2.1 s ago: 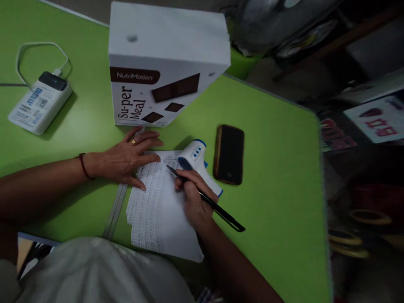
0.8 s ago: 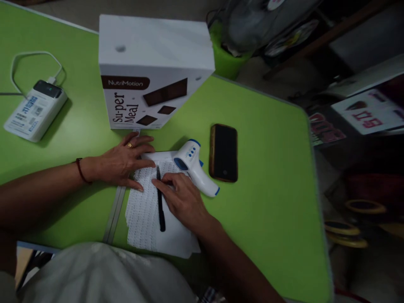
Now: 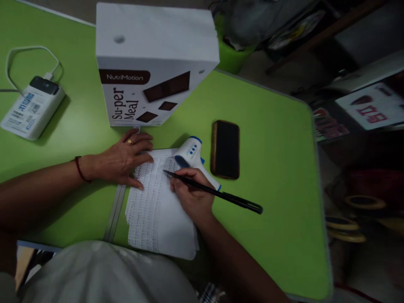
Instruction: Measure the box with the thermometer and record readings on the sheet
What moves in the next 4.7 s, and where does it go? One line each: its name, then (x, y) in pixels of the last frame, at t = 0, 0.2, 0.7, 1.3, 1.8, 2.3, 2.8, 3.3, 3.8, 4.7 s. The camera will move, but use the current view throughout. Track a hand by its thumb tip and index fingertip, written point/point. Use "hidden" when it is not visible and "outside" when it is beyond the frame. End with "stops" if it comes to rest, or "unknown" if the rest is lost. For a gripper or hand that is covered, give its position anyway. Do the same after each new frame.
black pen: (213, 191) (206, 192) (200, 191) (200, 193) (200, 192) (201, 192) (204, 193) (204, 192) (204, 192) (200, 194)
left hand: (143, 191)/(150, 163) (142, 193)/(149, 163) (144, 193)/(150, 174) stops
right hand: (174, 178)/(174, 176) (170, 177)/(170, 179) (168, 177)/(167, 181) (167, 179)/(167, 182) (168, 178)/(168, 183) (170, 178)/(169, 182) (171, 178)/(171, 183) (170, 177)/(171, 182) (171, 178)/(172, 183) (167, 180)/(167, 184)

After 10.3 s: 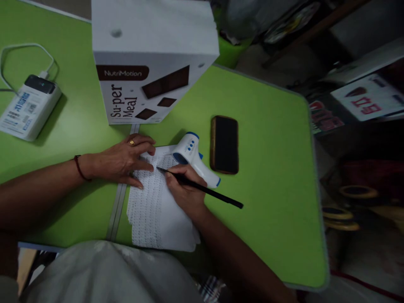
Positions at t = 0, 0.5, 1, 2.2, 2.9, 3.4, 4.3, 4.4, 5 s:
black pen: (199, 187) (200, 188) (201, 187) (203, 188) (198, 187) (199, 187) (204, 186) (203, 186) (189, 197)
right hand: (168, 173)/(167, 176) (168, 174)/(168, 178) (170, 173)/(169, 177) (170, 174)/(171, 178) (166, 173)/(166, 176) (168, 172)/(168, 176) (171, 171)/(171, 176) (172, 171)/(172, 176) (166, 176)/(159, 172)

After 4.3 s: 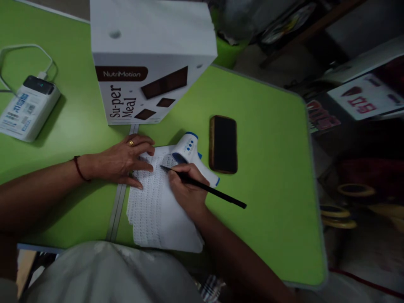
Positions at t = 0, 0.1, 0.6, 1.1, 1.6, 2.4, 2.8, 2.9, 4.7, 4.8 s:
black pen: (203, 186) (202, 186) (188, 196) (158, 196) (158, 196) (158, 196) (158, 196) (158, 196) (158, 196) (125, 173)
white and blue infrared thermometer: (191, 155) (191, 155) (191, 155) (183, 154) (238, 188) (196, 181) (195, 182) (194, 181) (187, 143) (191, 151)
white NutriMotion Super Meal box: (148, 62) (148, 62) (148, 62) (152, 89) (155, 112) (176, 137) (176, 138) (175, 138) hidden (162, 91)
right hand: (171, 171)/(171, 176) (171, 171)/(171, 176) (166, 176)/(159, 172) (180, 163)/(189, 146) (195, 209)/(191, 186) (178, 199)/(170, 196) (177, 200)/(169, 196) (175, 198)/(169, 196) (174, 168)/(172, 151) (157, 180)/(145, 169)

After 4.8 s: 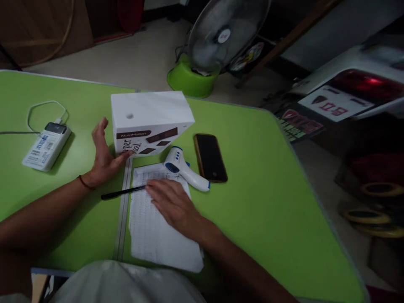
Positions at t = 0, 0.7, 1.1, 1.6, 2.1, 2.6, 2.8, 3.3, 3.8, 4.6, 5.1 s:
black pen: (128, 191) (190, 216) (198, 191) (191, 193) (191, 193) stops
white NutriMotion Super Meal box: (149, 125) (156, 120) stops
left hand: (134, 155)/(108, 121) (144, 184)/(144, 176) (150, 203)/(143, 182) stops
right hand: (158, 196)/(145, 186) (173, 193)/(172, 198) (170, 184)/(173, 183) (167, 184)/(166, 186) (167, 185)/(166, 187) (167, 185)/(167, 186) (168, 185)/(167, 187) stops

